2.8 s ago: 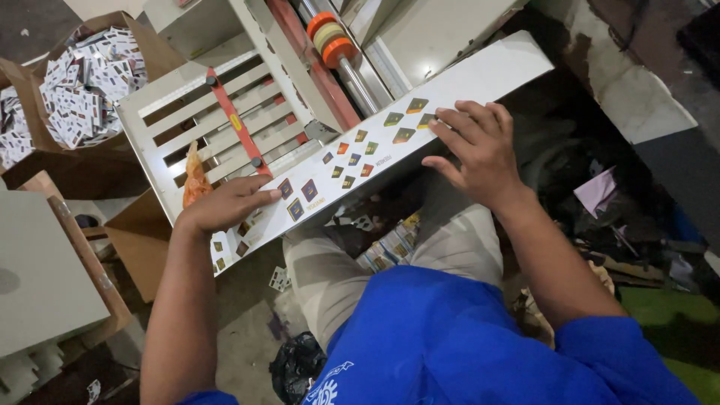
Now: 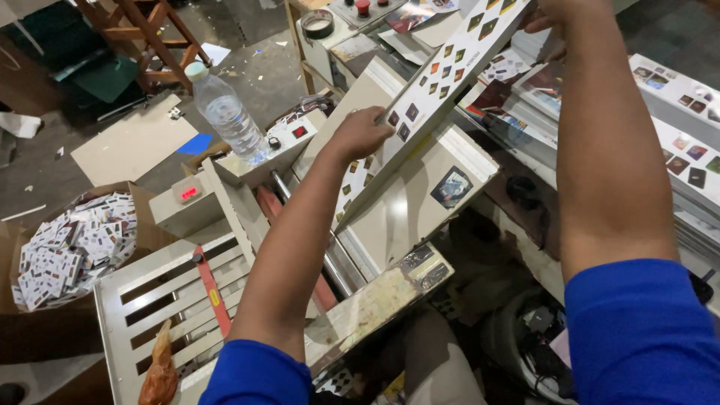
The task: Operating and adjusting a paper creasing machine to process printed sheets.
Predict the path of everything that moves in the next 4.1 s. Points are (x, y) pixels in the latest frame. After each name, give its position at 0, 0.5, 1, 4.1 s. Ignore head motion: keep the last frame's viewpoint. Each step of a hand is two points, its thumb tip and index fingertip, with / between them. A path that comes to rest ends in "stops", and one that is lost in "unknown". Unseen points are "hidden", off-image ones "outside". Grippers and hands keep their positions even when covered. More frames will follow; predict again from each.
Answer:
stack of long white printed sheets: (436, 84) (441, 115) (446, 149) (431, 197)
left hand: (389, 134)/(389, 122) (474, 404)/(476, 382) outside/(478, 402) (434, 230)/(397, 210)

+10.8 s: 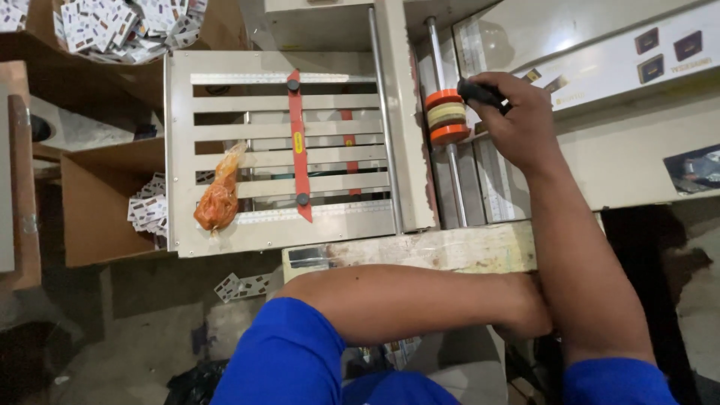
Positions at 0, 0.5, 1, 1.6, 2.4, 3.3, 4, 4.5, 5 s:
small black cloth pad: (479, 93) (468, 109) (471, 111) (521, 67) (520, 67) (494, 62) (508, 70) (484, 90) (474, 95)
left hand: (516, 325)/(520, 321) (505, 329)/(510, 324) (506, 330)/(512, 325) (498, 341)/(502, 338) (512, 338)/(505, 330) (483, 62)/(489, 49) (486, 63)/(489, 53) (487, 59)/(471, 64) (487, 56)/(476, 60)
right hand: (472, 106)/(470, 83) (475, 121)/(464, 97) (469, 119)/(463, 98) (505, 87)/(519, 50) (526, 68)/(525, 40) (491, 84)/(492, 53) (502, 81)/(509, 55) (483, 100)/(476, 80) (475, 104)/(465, 94)

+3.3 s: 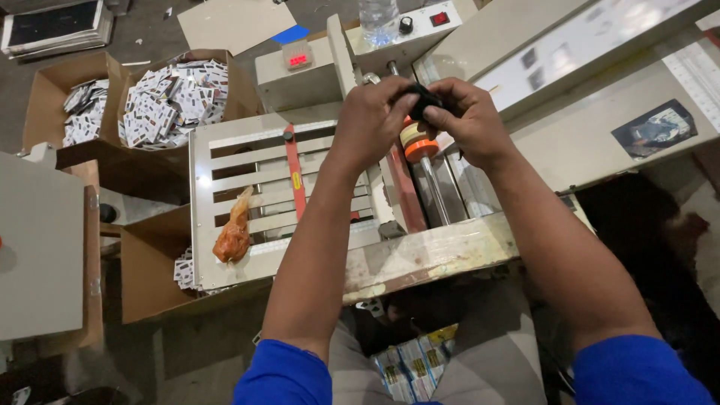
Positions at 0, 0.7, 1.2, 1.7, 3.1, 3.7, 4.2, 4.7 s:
small black cloth pad: (422, 102) (435, 106) (436, 126) (430, 132) (436, 113) (433, 134) (434, 134) (436, 112)
left hand: (410, 103)/(413, 94) (415, 104)/(417, 97) (413, 101)/(403, 106) (416, 99)/(409, 104) (418, 104)/(407, 112) stops
right hand: (427, 119)/(423, 97) (435, 115)/(434, 96) (437, 134)/(427, 120) (432, 139)/(423, 133) (451, 111)/(434, 112) (437, 134)/(425, 132) (435, 136)/(421, 132) (450, 112)/(435, 110)

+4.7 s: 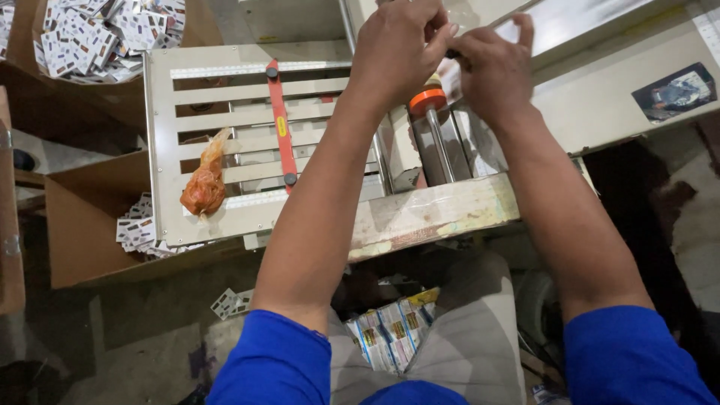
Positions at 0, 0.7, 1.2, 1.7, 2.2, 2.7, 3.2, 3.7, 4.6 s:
small black cloth pad: (452, 53) (460, 53) (467, 46) (448, 78) stops
right hand: (467, 54)/(452, 50) (477, 47)/(458, 48) (476, 41)/(462, 41) (454, 85)/(438, 75) stops

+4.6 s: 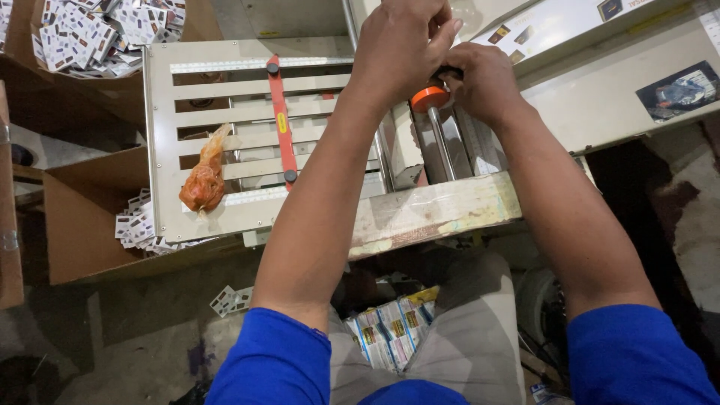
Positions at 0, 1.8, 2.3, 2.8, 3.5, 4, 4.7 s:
small black cloth pad: (449, 73) hidden hidden (484, 23) (496, 13) (476, 42) (472, 48)
right hand: (451, 79)/(438, 70) (471, 61)/(471, 46) (502, 28)/(491, 36) (493, 33)/(480, 22) (502, 15)/(491, 15) (478, 51)/(466, 43) (474, 56)/(464, 50)

